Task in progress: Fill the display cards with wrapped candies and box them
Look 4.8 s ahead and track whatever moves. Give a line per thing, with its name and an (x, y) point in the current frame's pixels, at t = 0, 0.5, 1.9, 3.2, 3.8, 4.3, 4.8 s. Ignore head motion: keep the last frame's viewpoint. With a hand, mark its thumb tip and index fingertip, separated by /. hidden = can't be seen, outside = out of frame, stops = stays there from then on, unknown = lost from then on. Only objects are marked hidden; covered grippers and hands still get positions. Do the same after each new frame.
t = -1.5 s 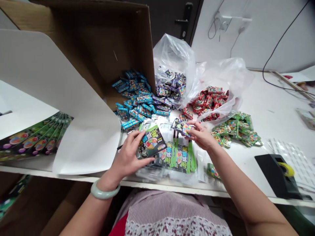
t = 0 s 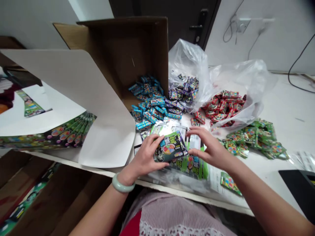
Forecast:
black and green candy display pack: (171, 147) (164, 146) (158, 144) (166, 146) (174, 152) (177, 158) (170, 157)
blue wrapped candy: hidden hidden (191, 133) (192, 151) (198, 155) (194, 158) hidden
left hand: (168, 164)/(167, 135) (164, 162)/(160, 135) (160, 159)/(154, 133) (166, 162)/(163, 136) (170, 168)/(173, 140) (168, 174)/(172, 143) (171, 170)/(163, 142)
right hand: (187, 154)/(182, 137) (178, 134)/(176, 128) (197, 132)/(194, 129) (193, 142)/(192, 137) (202, 169)/(194, 145) (195, 175)/(185, 144) (181, 161)/(176, 144)

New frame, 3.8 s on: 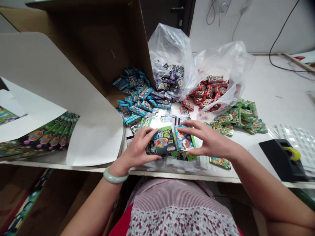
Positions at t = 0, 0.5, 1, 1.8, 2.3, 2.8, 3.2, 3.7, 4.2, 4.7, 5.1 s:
black and green candy display pack: (162, 141) (164, 146) (152, 147) (174, 181) (163, 174) (171, 169) (160, 176) (161, 176) (172, 170) (166, 168) (167, 182)
left hand: (160, 157)/(159, 129) (159, 162)/(159, 132) (159, 157)/(147, 131) (164, 165)/(162, 149) (157, 157)/(157, 146) (156, 146)/(155, 143) (160, 146)/(157, 149) (157, 157)/(158, 153) (159, 149)/(159, 148) (158, 151)/(159, 151) (164, 152)/(165, 152)
right hand: (188, 152)/(179, 130) (182, 158)/(171, 131) (167, 147)/(162, 133) (173, 159)/(169, 154) (177, 155)/(175, 147) (172, 148)/(175, 146) (169, 147)/(173, 149) (175, 156)/(173, 154) (211, 139)/(208, 136) unknown

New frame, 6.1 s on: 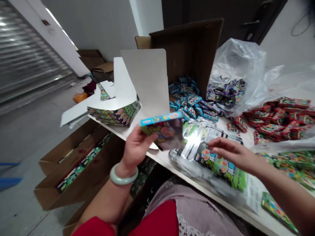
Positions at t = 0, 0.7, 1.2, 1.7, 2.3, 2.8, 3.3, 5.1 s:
black and green candy display pack: (165, 131) (154, 122) (152, 123) (153, 122) (158, 121) stops
black and green candy display pack: hidden hidden hidden (204, 147) (203, 148) (206, 135) (205, 129) (214, 180)
left hand: (160, 137)/(159, 128) (156, 130)/(161, 121) (154, 127)/(159, 121) (160, 128)/(159, 121) (203, 152)/(199, 134) (202, 132)/(204, 130) (204, 127)/(203, 119) (212, 146)/(206, 135)
right hand: (210, 152)/(206, 150) (162, 150)/(161, 149) (162, 149)/(162, 150) (160, 148)/(160, 149) (208, 144)/(213, 127) (223, 132)/(224, 132) (232, 128)/(232, 117) (235, 152)/(233, 144)

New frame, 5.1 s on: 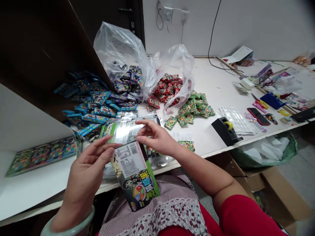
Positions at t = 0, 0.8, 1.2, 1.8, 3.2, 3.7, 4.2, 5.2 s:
black and green candy display pack: (135, 174) (141, 177) (144, 178) (138, 179) (141, 184) (121, 146) (122, 144) (128, 145)
green wrapped candy: (183, 121) (183, 121) (183, 121) (183, 121) (183, 121) (181, 118) (180, 124) (149, 140)

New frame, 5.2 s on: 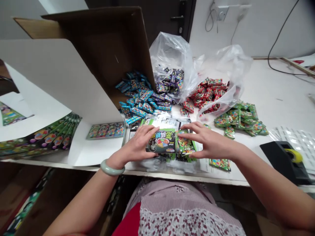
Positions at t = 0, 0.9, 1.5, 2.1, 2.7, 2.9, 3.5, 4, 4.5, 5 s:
black and green candy display pack: (162, 141) (157, 136) (149, 131) (152, 136) (158, 140) (157, 142) (157, 139) (153, 132) (149, 131) (148, 135)
red wrapped candy: (188, 107) (188, 107) (186, 104) (184, 133) (177, 141) (176, 141) hidden hidden hidden hidden
purple wrapped candy: hidden hidden hidden hidden hidden hidden hidden hidden (179, 83) (181, 115)
left hand: (156, 153)/(161, 129) (154, 148)/(153, 126) (147, 141)/(143, 121) (152, 147)/(149, 125) (155, 152)/(155, 128) (153, 157)/(154, 130) (153, 153)/(151, 127) (149, 145)/(145, 122) (145, 141)/(141, 120) (148, 147)/(143, 125)
right hand: (190, 155)/(176, 137) (170, 140)/(166, 125) (185, 106)/(185, 105) (183, 130)/(186, 120) (189, 148)/(169, 137) (187, 147)/(166, 136) (175, 143)/(162, 122) (167, 81)/(167, 77) (178, 87)/(180, 83) (184, 113)/(184, 110)

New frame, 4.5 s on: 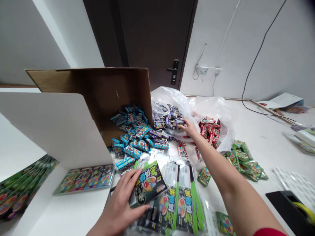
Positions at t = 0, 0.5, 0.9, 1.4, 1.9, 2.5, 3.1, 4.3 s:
black and green candy display pack: (149, 184) (148, 193) (156, 195) (161, 201) (172, 206) (169, 202) (147, 196) (155, 193)
purple wrapped candy: (179, 123) (185, 162) (198, 180) (194, 191) (197, 205) (187, 203) hidden hidden
blue wrapped candy: hidden hidden hidden hidden hidden hidden (160, 147) (200, 192)
left hand: (142, 199)/(140, 170) (147, 212)/(143, 178) (154, 218)/(151, 181) (157, 221)/(157, 185) (164, 230)/(168, 188) (162, 226)/(162, 184) (145, 223)/(140, 181) (156, 213)/(153, 180)
right hand: (178, 126)/(180, 122) (189, 161)/(187, 155) (192, 175)/(194, 170) (198, 205)/(190, 178) (201, 220)/(184, 193) (188, 223)/(182, 187) (167, 149)/(162, 146) (203, 183)/(195, 181)

